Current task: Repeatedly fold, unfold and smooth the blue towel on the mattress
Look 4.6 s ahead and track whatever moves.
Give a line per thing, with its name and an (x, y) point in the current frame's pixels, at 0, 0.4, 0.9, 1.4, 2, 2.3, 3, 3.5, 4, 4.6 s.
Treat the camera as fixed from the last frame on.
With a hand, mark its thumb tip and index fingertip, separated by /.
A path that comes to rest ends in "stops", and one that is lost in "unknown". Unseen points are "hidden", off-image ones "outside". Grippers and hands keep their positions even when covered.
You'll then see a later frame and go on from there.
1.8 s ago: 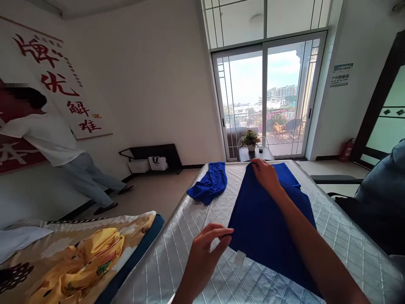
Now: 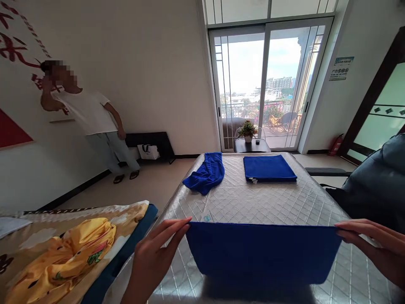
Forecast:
blue towel: (263, 252) (253, 208) (250, 220) (250, 224) (250, 229) stops
left hand: (190, 228)/(193, 218) (205, 172)/(204, 173) (217, 241)/(217, 245) (214, 251)/(213, 252) (226, 241)/(229, 237) (282, 250)/(281, 230) (225, 251)/(215, 233) (267, 223)/(262, 209) (236, 221)/(228, 209) (226, 218)/(218, 208)

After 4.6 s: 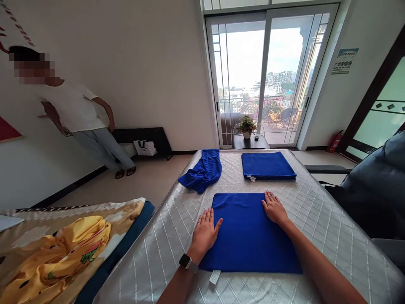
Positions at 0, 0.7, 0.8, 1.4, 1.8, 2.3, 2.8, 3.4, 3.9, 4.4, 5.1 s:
left hand: (221, 218)/(213, 207) (251, 203)/(245, 194) (243, 202)/(237, 193) (225, 202)/(217, 194) (226, 202)/(218, 194) (267, 202)/(262, 192) (251, 204)/(243, 195) (224, 205)/(216, 196) (223, 204)/(215, 195) (274, 215)/(268, 203) (222, 222)/(216, 208)
right hand: (263, 200)/(265, 192) (263, 200)/(265, 191) (263, 200)/(265, 191) (263, 201)/(265, 192) (264, 203)/(267, 194) (266, 204)/(267, 194) (266, 203)/(267, 194) (265, 205)/(267, 195) (267, 214)/(269, 203) (270, 215)/(269, 202) (267, 212)/(270, 202)

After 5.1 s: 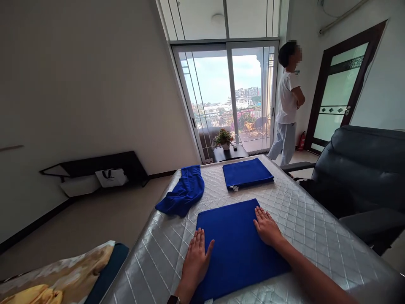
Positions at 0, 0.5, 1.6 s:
left hand: (212, 243)/(203, 229) (211, 243)/(204, 230) (212, 259)/(204, 241)
right hand: (254, 220)/(255, 209) (256, 234)/(258, 220) (257, 234)/(258, 220)

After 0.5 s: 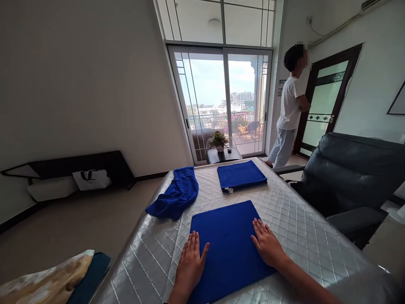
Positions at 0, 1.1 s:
left hand: (206, 246)/(198, 233) (206, 263)/(199, 245)

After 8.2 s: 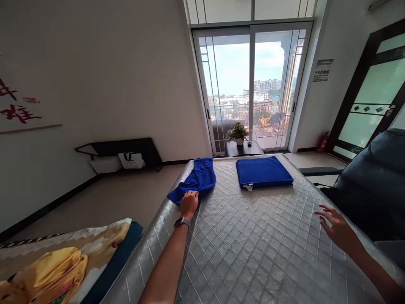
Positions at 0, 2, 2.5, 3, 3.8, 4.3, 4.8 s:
blue towel: (195, 182) hidden (260, 269) (262, 283) (258, 301) (256, 287) (254, 275)

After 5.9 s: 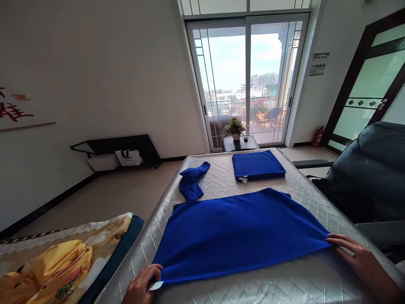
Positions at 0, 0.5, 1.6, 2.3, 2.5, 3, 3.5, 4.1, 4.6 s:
blue towel: (237, 234) (242, 244) (243, 229) (244, 237) stops
left hand: (153, 284)/(157, 285) (149, 257)/(156, 259) (189, 191)/(190, 191) (180, 203)/(182, 203) (177, 205)/(181, 201) (181, 207)/(184, 201) (191, 213)/(189, 203) (193, 209)/(191, 202) (251, 209)/(249, 198)
right hand: (334, 246)/(328, 241) (331, 227)/(328, 230) (292, 194)/(293, 195) (296, 191)/(295, 191) (298, 192)/(295, 189) (298, 193)/(294, 191) (239, 213)/(238, 203) (292, 200)/(296, 192) (292, 200)/(295, 192)

